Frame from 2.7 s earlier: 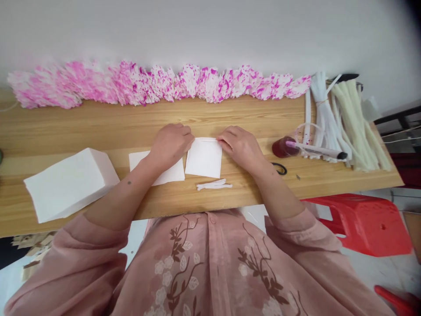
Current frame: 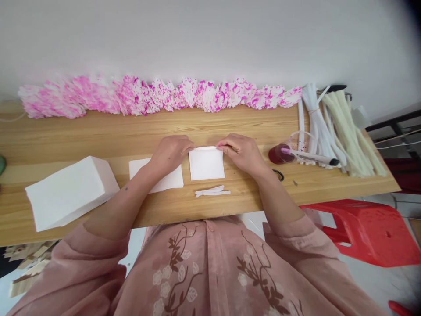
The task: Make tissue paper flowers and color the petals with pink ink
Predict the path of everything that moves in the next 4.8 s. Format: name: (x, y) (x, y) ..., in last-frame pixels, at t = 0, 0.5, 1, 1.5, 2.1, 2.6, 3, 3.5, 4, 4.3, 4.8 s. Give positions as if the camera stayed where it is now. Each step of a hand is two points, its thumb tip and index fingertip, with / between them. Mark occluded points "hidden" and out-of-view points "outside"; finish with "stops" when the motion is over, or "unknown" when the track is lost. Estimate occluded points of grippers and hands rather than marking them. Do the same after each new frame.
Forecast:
left hand: (192, 147)/(193, 153) (191, 143)/(191, 148) (190, 147)/(187, 151) stops

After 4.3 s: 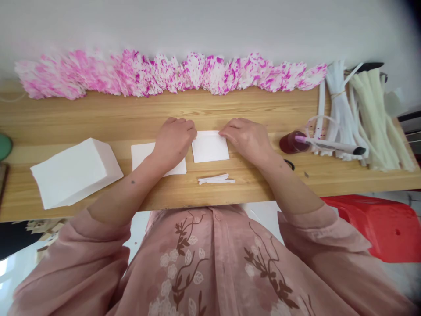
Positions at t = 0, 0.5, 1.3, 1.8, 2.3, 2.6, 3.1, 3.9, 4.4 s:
left hand: (193, 134)/(190, 140) (191, 133)/(190, 139) (191, 133)/(196, 135) (198, 138)/(199, 141) (197, 136)/(204, 127) (197, 137)/(199, 141) (196, 135)/(192, 141) (194, 139)/(189, 145) (198, 140)/(188, 146)
right hand: (223, 133)/(223, 138) (222, 132)/(222, 135) (228, 130)/(222, 133) (222, 137)/(222, 137) (223, 133)/(219, 134) (221, 135)/(219, 137) (220, 137)/(218, 139) (221, 141)/(221, 144) (223, 140)/(218, 141)

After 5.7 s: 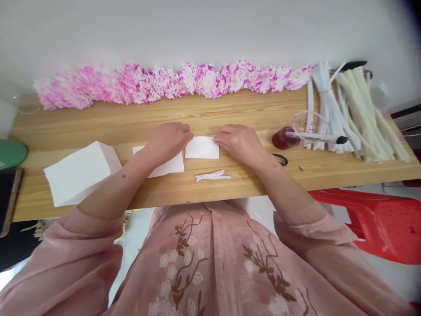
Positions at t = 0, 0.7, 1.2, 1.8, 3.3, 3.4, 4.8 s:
white tissue paper sheet with pleats: (202, 147) (204, 148) (203, 147) (203, 147) (207, 137) (207, 143) (203, 145)
left hand: (188, 138)/(183, 145) (189, 140)/(184, 146) (188, 139)/(186, 145) (190, 140)/(185, 146) (190, 137)/(193, 136) (188, 138)/(192, 140) (195, 143)/(193, 140)
right hand: (215, 139)/(217, 144) (215, 142)/(216, 141) (216, 139)/(217, 142) (216, 138)/(217, 144) (221, 134)/(220, 133) (220, 135)/(216, 133) (215, 141)/(214, 141)

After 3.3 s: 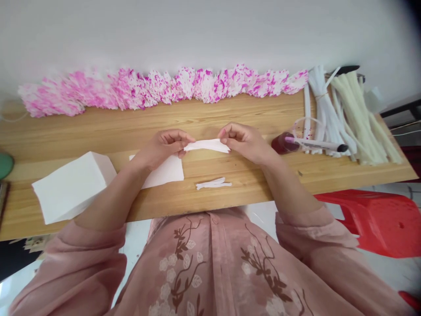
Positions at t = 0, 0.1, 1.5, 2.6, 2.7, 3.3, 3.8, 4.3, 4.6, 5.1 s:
white tissue paper sheet with pleats: (207, 145) (206, 151) (203, 153) (206, 153) (206, 153) (205, 142) (202, 144) (204, 147) (204, 146) (200, 153)
left hand: (189, 145)/(192, 144) (187, 146)/(191, 148) (194, 151)/(192, 147) (195, 153)/(199, 153) (196, 153)/(199, 153) (191, 137)/(188, 149) (190, 138)/(189, 131) (199, 147)/(201, 145) (194, 145)/(195, 148) (194, 147)/(190, 151)
right hand: (220, 142)/(220, 140) (219, 142)/(216, 140) (215, 149)/(214, 149) (203, 160)/(199, 145) (204, 157)/(201, 147) (216, 142)/(212, 140) (213, 146)/(210, 143) (208, 148)/(207, 147) (212, 144)/(208, 140) (209, 147)/(209, 145)

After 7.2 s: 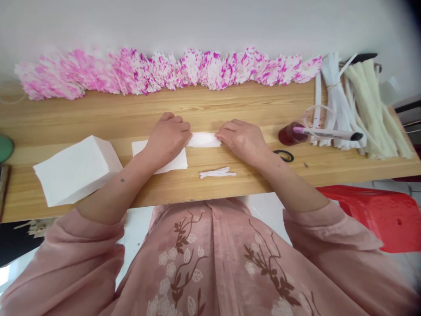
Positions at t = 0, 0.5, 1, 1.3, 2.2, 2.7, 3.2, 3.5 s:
left hand: (190, 134)/(186, 143) (186, 133)/(187, 139) (186, 135)/(188, 140) (187, 135)/(189, 142) (188, 137)/(188, 142) (201, 142)/(200, 141) stops
right hand: (219, 136)/(220, 142) (221, 134)/(219, 135) (220, 134)/(215, 133) (210, 138)/(203, 130) (209, 142)/(201, 138) (209, 141)/(204, 140) (223, 131)/(216, 130) (222, 139)/(222, 140)

